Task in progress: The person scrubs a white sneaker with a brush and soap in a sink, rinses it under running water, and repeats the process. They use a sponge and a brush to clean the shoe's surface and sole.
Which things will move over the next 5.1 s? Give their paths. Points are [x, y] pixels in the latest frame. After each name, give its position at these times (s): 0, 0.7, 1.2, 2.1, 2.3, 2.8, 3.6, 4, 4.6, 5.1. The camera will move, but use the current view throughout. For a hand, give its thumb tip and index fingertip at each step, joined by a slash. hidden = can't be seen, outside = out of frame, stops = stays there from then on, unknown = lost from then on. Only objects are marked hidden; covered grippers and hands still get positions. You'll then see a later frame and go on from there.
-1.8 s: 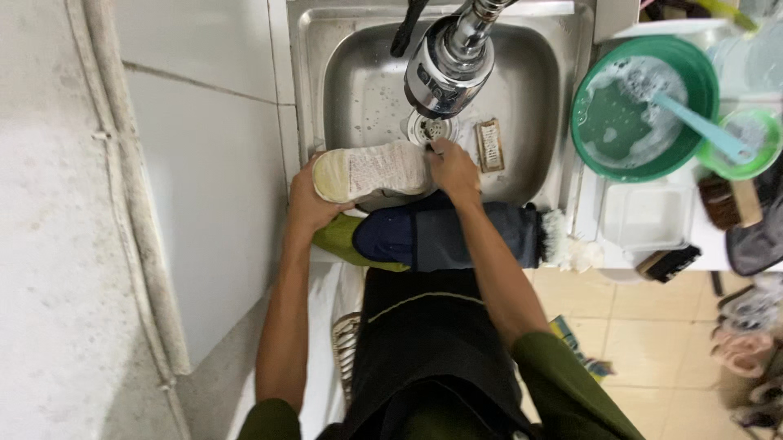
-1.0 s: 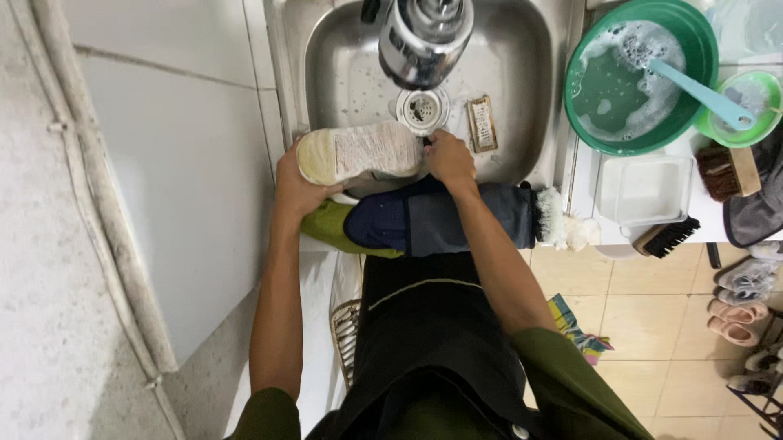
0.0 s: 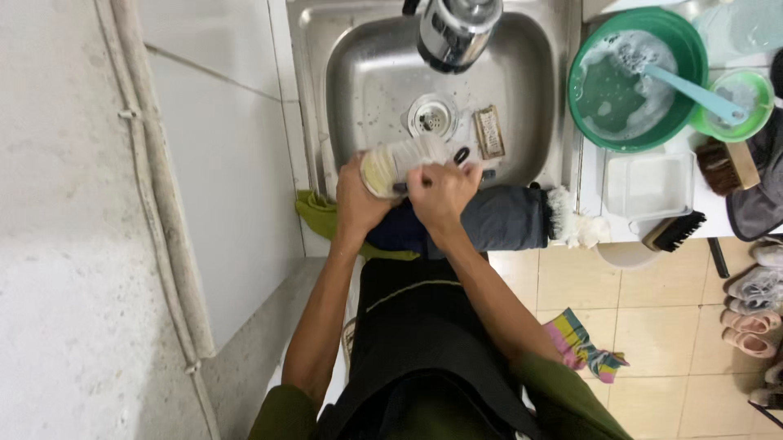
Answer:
white and grey sneaker: [399, 164] [409, 171] [409, 177] [414, 169] [418, 171] [410, 166] [394, 172] [404, 168] [389, 177] [394, 163]
slim black-handled brush: [431, 182] [454, 153] [454, 161] [465, 154] [467, 141] [471, 149] [440, 163] [428, 176] [431, 166] [470, 150]
left hand: [407, 190]/[382, 153] [406, 204]/[391, 154] [416, 208]/[402, 157] [419, 198]/[415, 147] [419, 198]/[413, 148] [406, 196]/[404, 145] [401, 203]/[377, 158] [402, 200]/[376, 160] [397, 196]/[376, 156] [394, 192]/[363, 158]
right hand: [422, 167]/[423, 188] [455, 155]/[456, 168] [439, 149]/[443, 157] [433, 143]/[439, 160] [451, 127]/[448, 151] [433, 152]/[441, 170] [429, 150]/[432, 166] [442, 157]/[445, 176] [414, 152]/[422, 175] [462, 137]/[462, 153]

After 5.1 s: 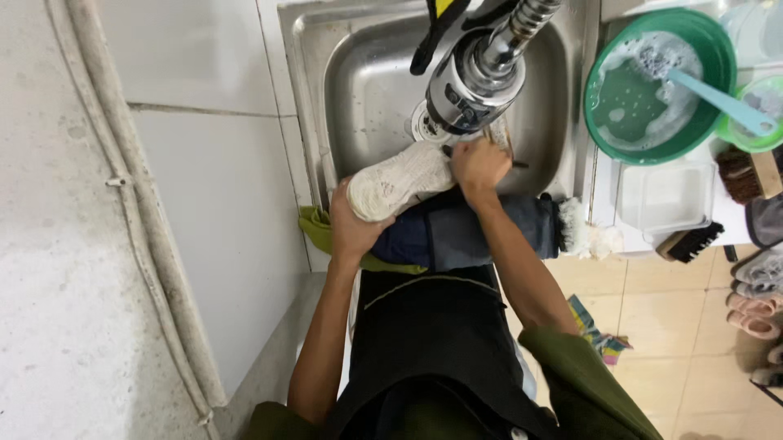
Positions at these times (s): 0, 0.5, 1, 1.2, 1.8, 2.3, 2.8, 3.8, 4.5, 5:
white and grey sneaker: [399, 182] [393, 178] [399, 177] [397, 182] [436, 180] [390, 179] [391, 174] [385, 171] [389, 175] [397, 184]
slim black-handled brush: [477, 156] [436, 185] [457, 171] [430, 195] [499, 144] [420, 148] [412, 169] [428, 210] [402, 181] [441, 195]
left hand: [399, 213]/[366, 177] [399, 208]/[366, 171] [407, 205]/[370, 169] [407, 210]/[372, 173] [436, 222]/[416, 212] [380, 218]/[369, 113] [414, 202]/[385, 123] [396, 208]/[373, 133] [412, 204]/[390, 143] [416, 217]/[379, 151]
right hand: [468, 144]/[468, 160] [446, 179]/[440, 194] [465, 161]/[462, 174] [433, 184]/[429, 203] [449, 153]/[468, 146] [404, 225]/[419, 125] [416, 175]/[392, 154] [424, 208]/[417, 213] [394, 179]/[382, 179] [435, 191]/[431, 171]

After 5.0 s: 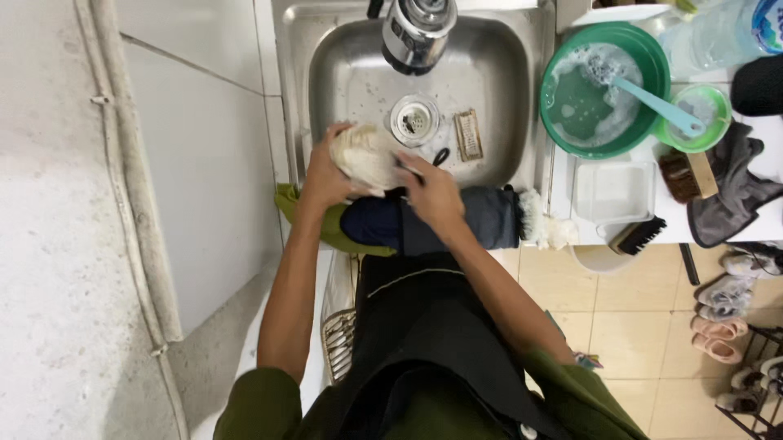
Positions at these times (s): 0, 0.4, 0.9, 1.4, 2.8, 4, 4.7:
white and grey sneaker: [367, 156] [376, 170] [374, 171] [375, 181] [398, 166] [436, 154] [434, 153]
slim black-handled brush: [409, 172] [418, 163] [377, 182] [404, 152] [400, 178] [523, 183] [459, 160]
left hand: [383, 189]/[352, 125] [394, 201]/[362, 144] [392, 204]/[365, 156] [386, 211]/[360, 158] [415, 195]/[393, 144] [440, 197]/[436, 128] [453, 191]/[409, 130]
right hand: [402, 167]/[401, 150] [415, 169]/[410, 157] [371, 191]/[374, 180] [396, 157]/[392, 144] [413, 183]/[399, 173] [516, 189]/[515, 161] [464, 164]/[458, 162]

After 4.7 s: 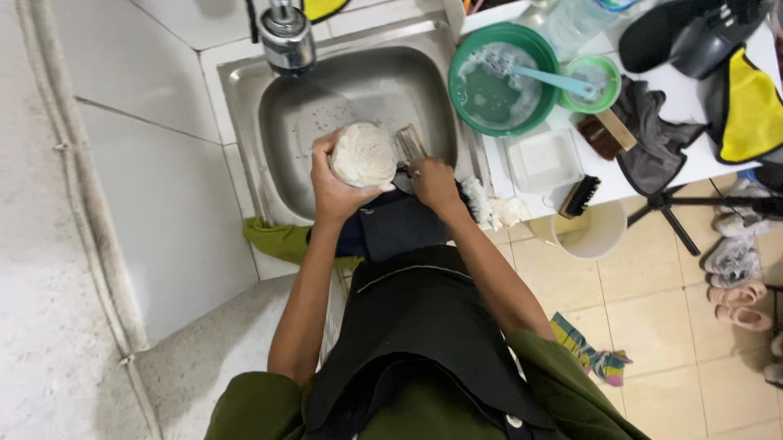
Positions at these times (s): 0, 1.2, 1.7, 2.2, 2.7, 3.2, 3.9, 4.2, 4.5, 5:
white and grey sneaker: [365, 156] [317, 157] [293, 169] [283, 161] [291, 155] [285, 147] [284, 157] [285, 161] [280, 186] [273, 197]
small wooden scrub brush: [411, 143] [411, 143] [411, 143] [411, 143] [411, 143] [411, 143] [411, 143] [411, 143] [404, 138] [385, 121]
left hand: [389, 186]/[339, 142] [296, 136]/[296, 139] [265, 147]/[269, 159] [250, 116]/[255, 133] [257, 111]/[259, 128] [235, 123]/[253, 130] [238, 135]/[254, 142] [236, 146]/[253, 149] [239, 175]/[253, 180] [233, 191]/[241, 200]
right hand: [415, 173]/[409, 172] [317, 6]/outside [328, 27]/[317, 11] [296, 105]/[291, 124] [292, 123]/[273, 130] [304, 130]/[301, 147] [321, 132]/[324, 141] [340, 134]/[339, 135] [413, 109]/[425, 118] [379, 137]/[384, 123]

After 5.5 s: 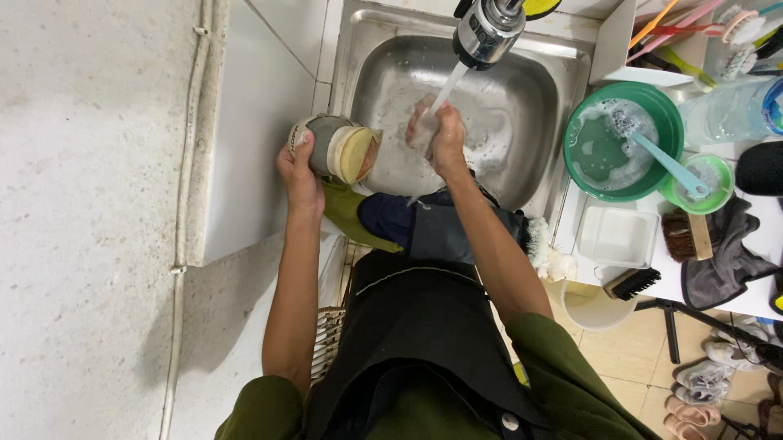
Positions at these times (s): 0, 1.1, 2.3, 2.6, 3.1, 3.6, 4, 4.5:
white and grey sneaker: [338, 148] [341, 147] [342, 148] [345, 152] [342, 155] [339, 159] [345, 163] [371, 180]
slim black-handled brush: [482, 193] [482, 193] [482, 193] [463, 175] [424, 137] [423, 135] [427, 131] [453, 119]
small wooden scrub brush: [426, 130] [421, 125] [423, 122] [428, 134] [436, 149] [439, 138] [446, 130] hidden
left hand: [310, 128]/[314, 133] [315, 129]/[321, 128] [319, 130]/[320, 134] [320, 132]/[322, 139] [316, 137]/[318, 141] [313, 138]/[315, 145] [327, 146]/[324, 147] [358, 164]/[353, 160]
right hand: [440, 95]/[420, 116] [446, 73]/[428, 98] [435, 75]/[423, 103] [413, 124]/[419, 142] [418, 153]/[423, 142] [417, 125]/[412, 125] [427, 112]/[419, 116] [445, 127]/[450, 133]

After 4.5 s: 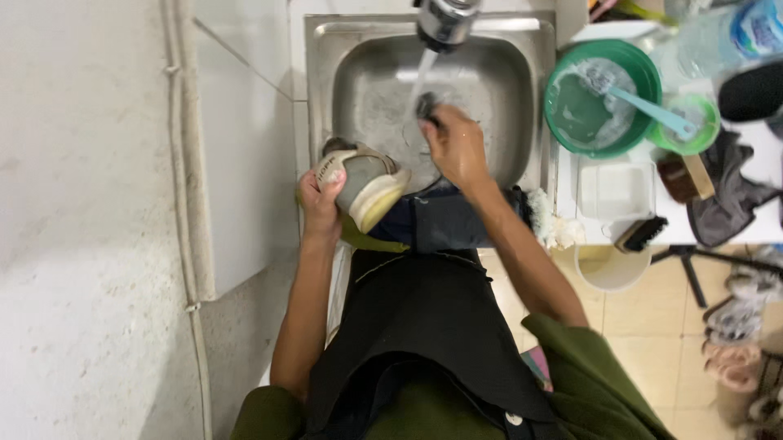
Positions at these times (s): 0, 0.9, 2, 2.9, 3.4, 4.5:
white and grey sneaker: [361, 186] [493, 160] [463, 142] [506, 138] [507, 133] [374, 155]
slim black-handled brush: [428, 110] hidden hidden [566, 212] stops
small wooden scrub brush: hidden hidden [488, 29] [559, 102] [566, 98] [405, 142]
left hand: [346, 173]/[340, 171] [482, 131]/[468, 130] [503, 167]/[466, 122] [501, 168]/[509, 118] [509, 167]/[515, 109] [379, 183]/[371, 134]
right hand: [422, 120]/[429, 125] [571, 178]/[573, 176] outside [550, 125]/[565, 88] [564, 120]/[575, 92] [394, 132]/[397, 134]

